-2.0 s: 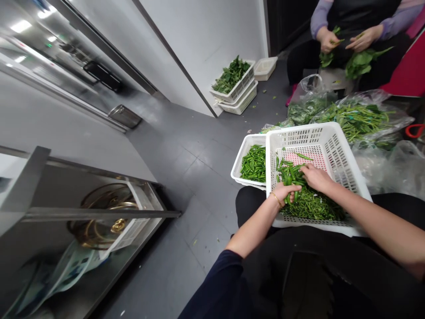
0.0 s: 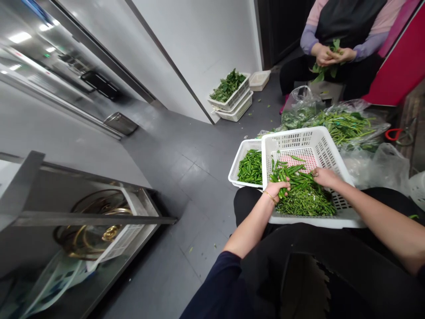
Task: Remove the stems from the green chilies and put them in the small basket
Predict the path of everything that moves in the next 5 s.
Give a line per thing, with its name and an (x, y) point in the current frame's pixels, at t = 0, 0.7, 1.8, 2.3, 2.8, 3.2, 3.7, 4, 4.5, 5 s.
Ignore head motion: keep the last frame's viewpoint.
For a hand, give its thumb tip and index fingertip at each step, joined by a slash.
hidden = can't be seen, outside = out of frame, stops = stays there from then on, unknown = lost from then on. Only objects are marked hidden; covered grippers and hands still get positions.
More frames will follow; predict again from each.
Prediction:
handful of green chilies: (282, 191) (277, 187) (292, 185) (289, 178) (284, 192) (283, 186) (280, 187) (292, 187) (278, 185) (293, 197)
left hand: (292, 185)/(289, 181) (287, 178)/(282, 180) (297, 178)/(298, 180) (299, 173)/(293, 177) (291, 185)/(289, 187) (293, 177)/(287, 181) (287, 177)/(287, 181) (299, 194)/(296, 188) (283, 182)/(283, 178) (302, 187)/(297, 192)
right hand: (315, 178)/(314, 176) (304, 172)/(309, 178) (306, 178)/(304, 175) (296, 181)/(298, 182) (305, 205)/(309, 205) (300, 183)/(304, 187) (301, 183)/(297, 179) (299, 190)/(303, 192) (286, 176)/(292, 176) (300, 204)/(305, 210)

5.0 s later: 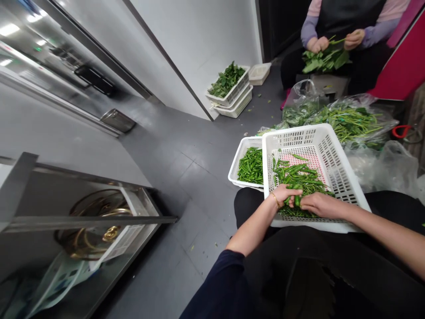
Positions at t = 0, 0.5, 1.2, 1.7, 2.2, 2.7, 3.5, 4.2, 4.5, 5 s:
handful of green chilies: (295, 200) (282, 191) (281, 190) (282, 190) (279, 191) (292, 190) (250, 159) hidden hidden hidden
left hand: (304, 191)/(299, 195) (292, 183)/(290, 183) (286, 183)/(286, 182) (294, 182)/(289, 181) (289, 183)/(288, 183) (301, 183)/(293, 182) (259, 159)/(253, 158) (304, 180)/(306, 179) (304, 190)/(308, 178) (307, 193)/(311, 199)
right hand: (302, 208)/(307, 214) (299, 176)/(300, 179) (297, 188)/(299, 189) (297, 175)/(298, 178) (296, 182)/(296, 181) (302, 190)/(303, 191) (329, 175)/(327, 176) unknown

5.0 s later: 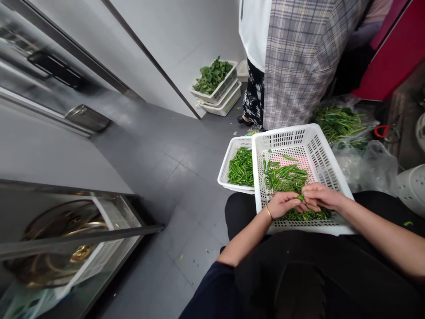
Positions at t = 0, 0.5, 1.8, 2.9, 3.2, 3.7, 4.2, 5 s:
handful of green chilies: (298, 198) (278, 191) (283, 198) (282, 197) (282, 200) (283, 190) (281, 181) (280, 173)
left hand: (300, 203)/(304, 207) (285, 176)/(284, 179) (290, 189)/(290, 184) (292, 184)/(288, 189) (295, 192)/(288, 192) (289, 181)/(285, 185) (284, 169)/(284, 173) (280, 162)/(281, 166)
right hand: (303, 194)/(310, 202) (303, 174)/(307, 174) (306, 175)/(303, 172) (296, 191)/(299, 194) (299, 200)/(303, 202) (294, 188)/(299, 188) (295, 178)/(301, 176) (284, 154)/(287, 153)

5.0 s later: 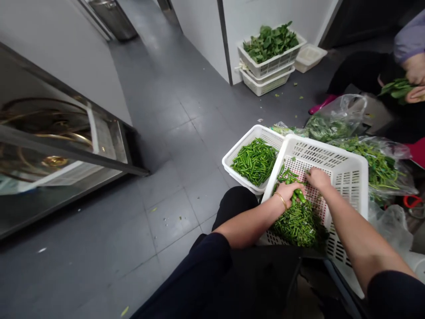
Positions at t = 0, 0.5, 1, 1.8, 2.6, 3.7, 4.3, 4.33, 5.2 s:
handful of green chilies: (298, 195) (309, 223) hidden hidden hidden hidden hidden hidden hidden
handful of green chilies: hidden hidden hidden (319, 229) (297, 201) (304, 228) (296, 222) (296, 222) (300, 221)
left hand: (305, 185)/(303, 188) (323, 216)/(318, 219) unknown
right hand: (306, 174)/(309, 174) (318, 206)/(317, 207) (306, 195)/(308, 196) (325, 219)/(329, 230) (311, 200)/(310, 200) (291, 182)/(295, 180) (310, 217)/(311, 213) (308, 217)/(310, 214) (310, 221)/(312, 223)

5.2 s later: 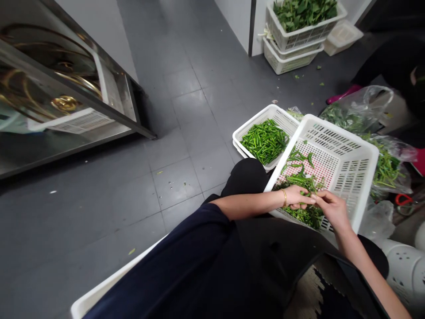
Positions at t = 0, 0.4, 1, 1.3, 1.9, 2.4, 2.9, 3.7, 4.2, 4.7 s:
handful of green chilies: (304, 195) (295, 201) (297, 202) (300, 190) (293, 187) (305, 195) (301, 189) (295, 180) (296, 178) (298, 192)
left hand: (321, 203)/(313, 201) (308, 202)/(307, 197) (309, 201)/(306, 201) (310, 187)/(300, 193) (306, 185)/(294, 184) (318, 202)/(310, 198) unknown
right hand: (314, 196)/(315, 198) (302, 175)/(299, 172) (306, 182)/(305, 178) (307, 196)/(304, 197) (333, 199)/(335, 203) (312, 209)/(314, 215) (305, 172)/(306, 174) (306, 181)/(309, 188) (302, 169)/(303, 172) (295, 163)/(296, 156)

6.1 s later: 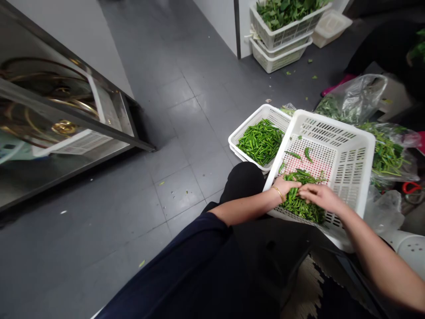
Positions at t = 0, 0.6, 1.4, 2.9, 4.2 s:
handful of green chilies: (292, 191) (296, 190) (291, 187) (293, 188) (291, 177)
left hand: (305, 183)/(295, 180) (306, 184)/(299, 181) (305, 187)/(299, 181) (308, 196)/(299, 190) (303, 182)/(298, 177)
right hand: (305, 187)/(304, 189) (302, 194)/(303, 196) (310, 181)/(310, 181) (285, 161)/(289, 166) (302, 167)/(304, 169)

